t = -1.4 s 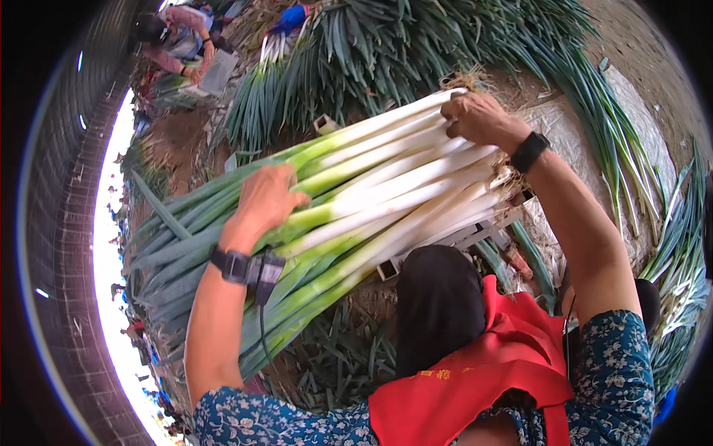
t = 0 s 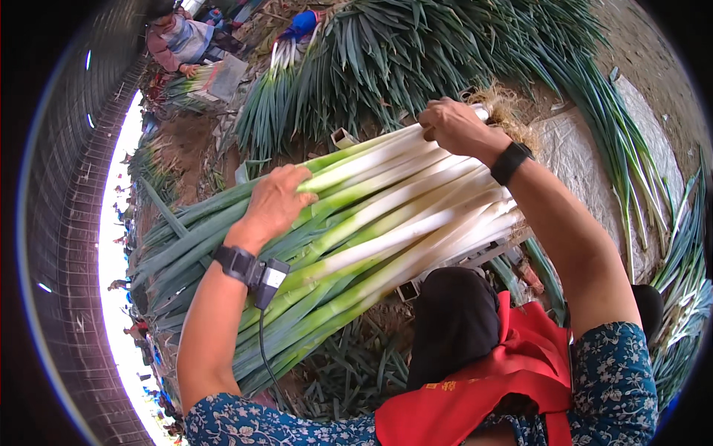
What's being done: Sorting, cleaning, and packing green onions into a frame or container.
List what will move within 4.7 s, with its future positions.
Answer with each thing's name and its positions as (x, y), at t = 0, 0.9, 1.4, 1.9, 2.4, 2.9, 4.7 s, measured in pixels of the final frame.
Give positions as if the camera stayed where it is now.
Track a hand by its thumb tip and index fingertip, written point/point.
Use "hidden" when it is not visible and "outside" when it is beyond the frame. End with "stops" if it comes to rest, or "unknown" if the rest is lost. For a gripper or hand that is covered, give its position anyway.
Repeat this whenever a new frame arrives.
green onion: (351, 167) (351, 161) (361, 161) (338, 160) hidden hidden hidden
green onion: (615, 176) (615, 176) (615, 176) (615, 176) (613, 181) (617, 191) (631, 203)
green onion: hidden hidden hidden (627, 169) (627, 169) hidden (682, 188)
left hand: (313, 196)/(308, 178) (311, 189)/(314, 168) (315, 200)/(316, 166) (310, 192)/(307, 162) (340, 161)/(325, 147) (347, 162)/(328, 147) (626, 264)/(620, 244)
right hand: (432, 135)/(431, 130) (424, 147)/(430, 145) (416, 148)/(406, 137) (681, 164)/(685, 156) (618, 252)/(627, 240) (618, 264)/(621, 264) (651, 294)/(648, 294)

